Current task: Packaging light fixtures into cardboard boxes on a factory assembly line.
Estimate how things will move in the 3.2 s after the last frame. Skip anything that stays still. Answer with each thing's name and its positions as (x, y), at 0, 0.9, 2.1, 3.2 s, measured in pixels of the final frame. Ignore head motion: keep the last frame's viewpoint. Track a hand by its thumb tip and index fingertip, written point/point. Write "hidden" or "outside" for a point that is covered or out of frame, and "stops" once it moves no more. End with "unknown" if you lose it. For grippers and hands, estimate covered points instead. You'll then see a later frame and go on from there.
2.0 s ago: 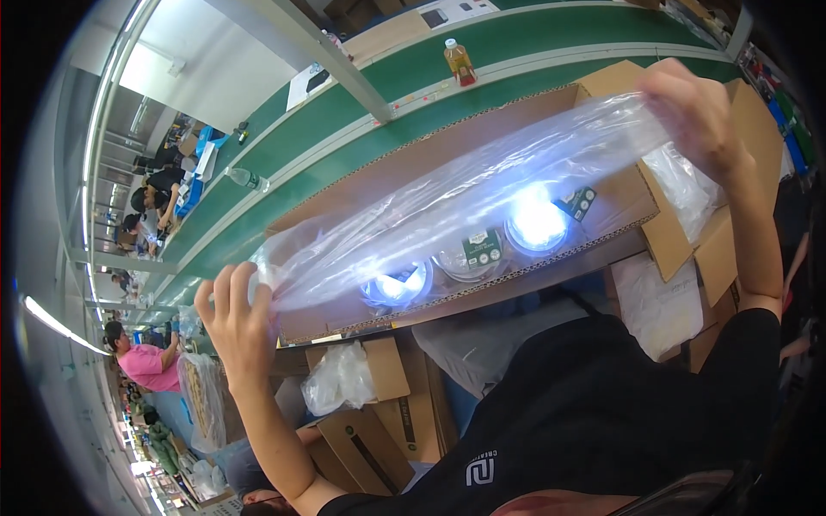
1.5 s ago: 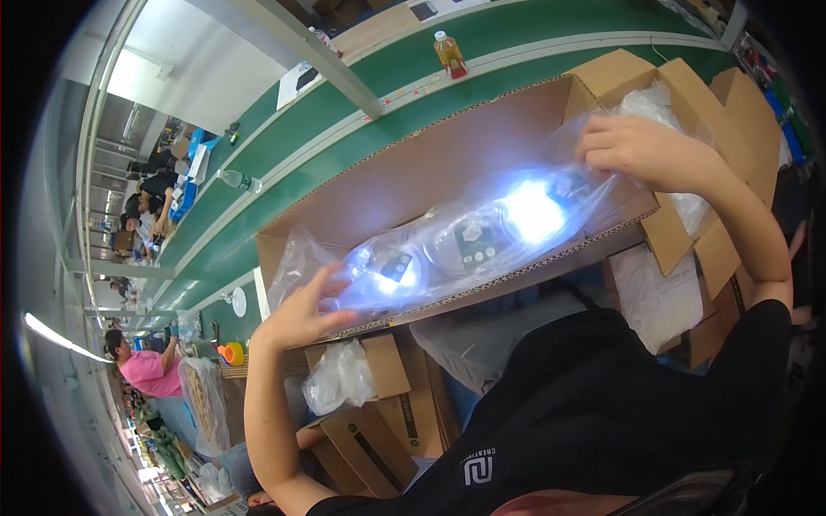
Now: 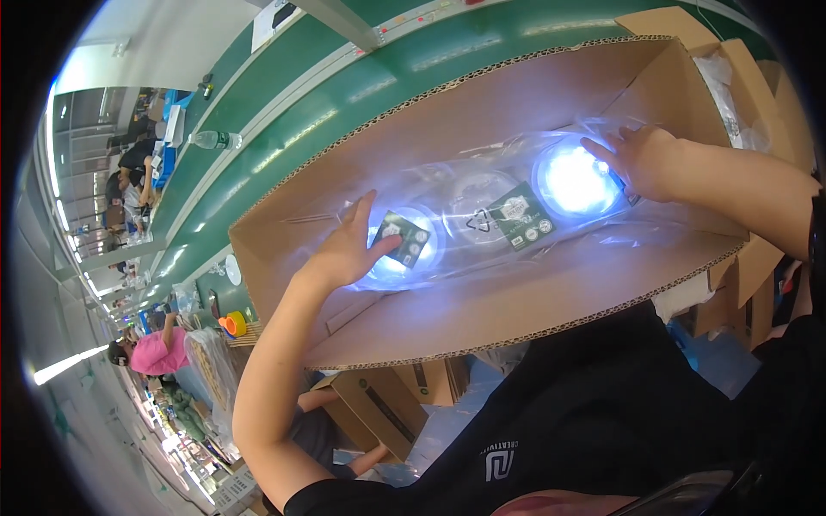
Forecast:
clear plastic bag: (475, 217) (490, 213) (477, 222) (534, 261)
cardboard box of lit lamps: (484, 206) (484, 206) (484, 206) (510, 229)
left hand: (397, 237)/(370, 194) (373, 287)/(364, 216) (347, 293)/(334, 221) (397, 394)/(387, 389)
right hand: (633, 191)/(587, 141) (626, 194)/(589, 136) (611, 220)/(605, 140) (481, 385)/(513, 346)

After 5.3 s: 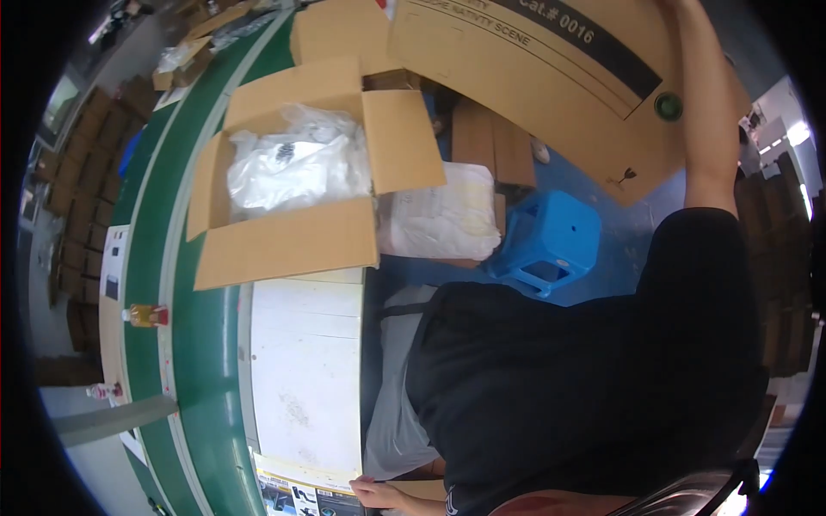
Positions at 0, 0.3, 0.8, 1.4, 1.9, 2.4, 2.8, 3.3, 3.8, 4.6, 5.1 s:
cardboard box of lit lamps: (555, 71) (565, 145) (587, 191) (562, 158) hidden hidden hidden hidden hidden hidden hidden
cardboard box with clear plastic liner: hidden hidden hidden (526, 433) (517, 420) (517, 408) (515, 426) (513, 455) outside (297, 492) (277, 456)
left hand: (349, 490)/(367, 485) (358, 500)/(363, 494) (415, 479)/(415, 477) (479, 435)/(481, 440) (471, 400)/(469, 402) (480, 392)/(486, 398) (509, 431)/(510, 437) (553, 481)/(558, 490) outside (336, 417)/(299, 406) (231, 498)/(212, 495)
right hand: outside (615, 92)/(622, 92) (607, 170)/(613, 163) (571, 150)/(575, 141) (489, 154)/(489, 146) (462, 202)/(439, 189) (443, 233)/(423, 225) (382, 289)/(371, 291) (343, 457)/(329, 463) (191, 416)/(161, 395) (209, 319)/(207, 347)

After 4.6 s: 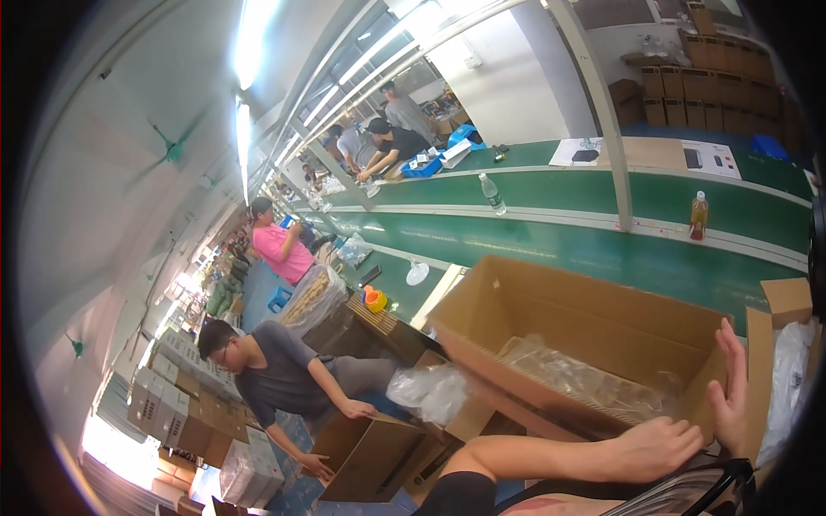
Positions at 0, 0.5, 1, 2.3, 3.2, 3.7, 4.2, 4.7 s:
cardboard box with clear plastic liner: (577, 359) (605, 346) (634, 354) (618, 373) stops
left hand: (671, 460)/(687, 438) (653, 360)/(661, 346) (618, 269)/(620, 263) (627, 296)/(628, 259) (614, 276)/(615, 247) (613, 272)/(616, 249) (616, 281)/(620, 252) (617, 291)/(625, 258)
right hand: (730, 389)/(729, 338) (740, 366)/(728, 363) (741, 314)/(734, 295) (642, 268)/(646, 266) (637, 279)/(639, 274) stops

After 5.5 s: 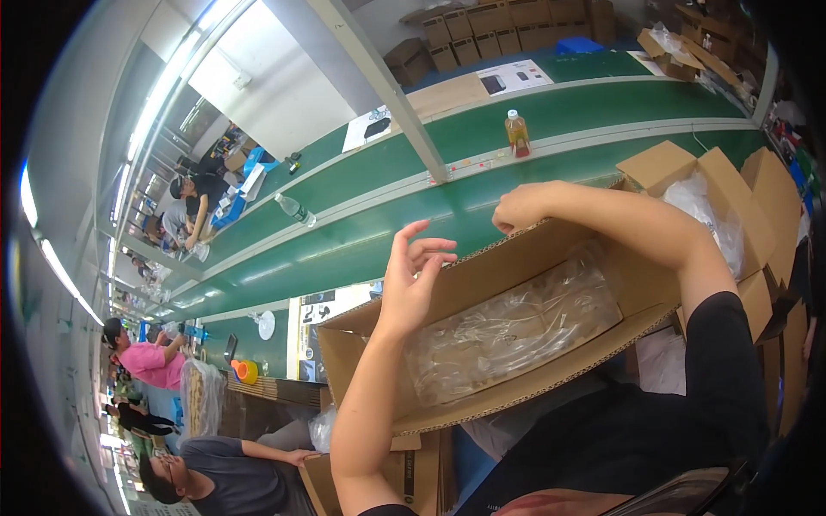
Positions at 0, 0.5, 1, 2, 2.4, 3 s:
left hand: (440, 255)/(427, 223) (458, 263)/(444, 235) (462, 273)/(461, 260) (468, 293)/(470, 293) stops

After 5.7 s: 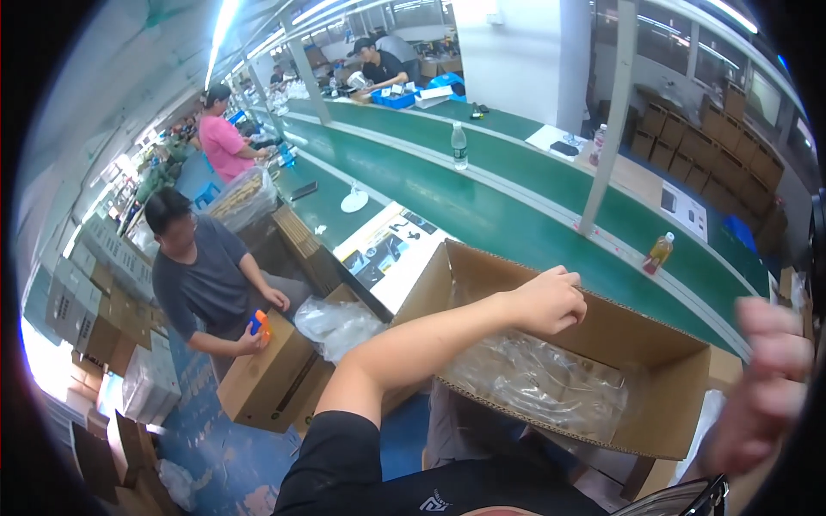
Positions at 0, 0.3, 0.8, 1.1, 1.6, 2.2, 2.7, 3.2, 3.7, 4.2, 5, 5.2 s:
cardboard box with clear plastic liner: (555, 359) (574, 360) (573, 358) (576, 364) (580, 364) (551, 360) (545, 358) (560, 361) (560, 367) (566, 370) (554, 365) (553, 363)
left hand: (571, 322)/(570, 321) (588, 300)/(595, 296) (528, 247)/(519, 256) (529, 264)/(515, 265) (528, 268)/(517, 267) (541, 271)/(521, 270) (540, 269)/(519, 269) (525, 265)/(515, 261) (532, 271)/(521, 269) (530, 264)/(518, 263) (536, 271)/(523, 268) (536, 270)/(523, 267)

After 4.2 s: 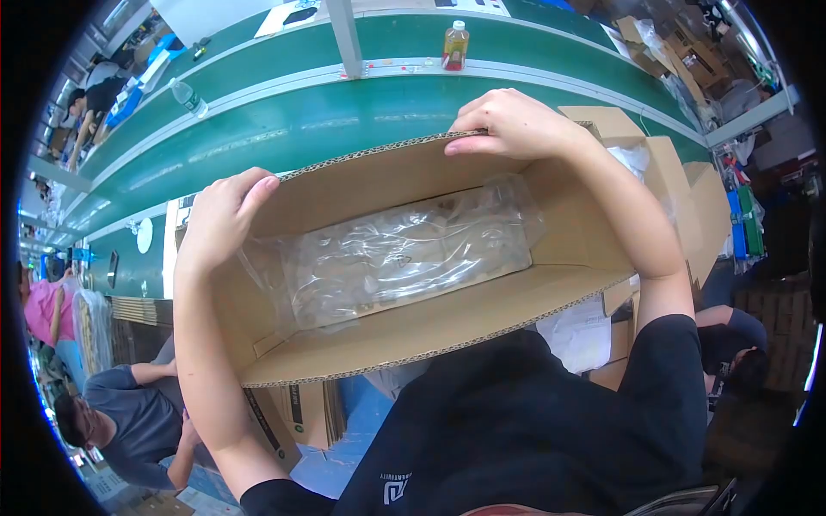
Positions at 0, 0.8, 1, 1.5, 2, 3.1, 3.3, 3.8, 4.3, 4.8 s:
cardboard box with clear plastic liner: (410, 255) (392, 261) (389, 257) (396, 254) (433, 246) (450, 239) (432, 235) stops
left hand: (271, 179)/(267, 185) (284, 182)/(276, 186) (284, 180)/(276, 185) (280, 179)/(274, 182) (267, 181)/(265, 184) (253, 179)/(255, 181) (254, 179)/(257, 180) (251, 177)/(254, 177) (252, 177)/(253, 180) (266, 175)/(265, 179)
right hand: (451, 154)/(464, 143) (465, 159)/(478, 146) (462, 155)/(478, 143) (457, 154)/(470, 144) (449, 157)/(464, 149) (446, 156)/(434, 130) (563, 34)/(544, 22) (584, 199)/(609, 186) (572, 219)/(590, 192) (597, 202)/(593, 188)

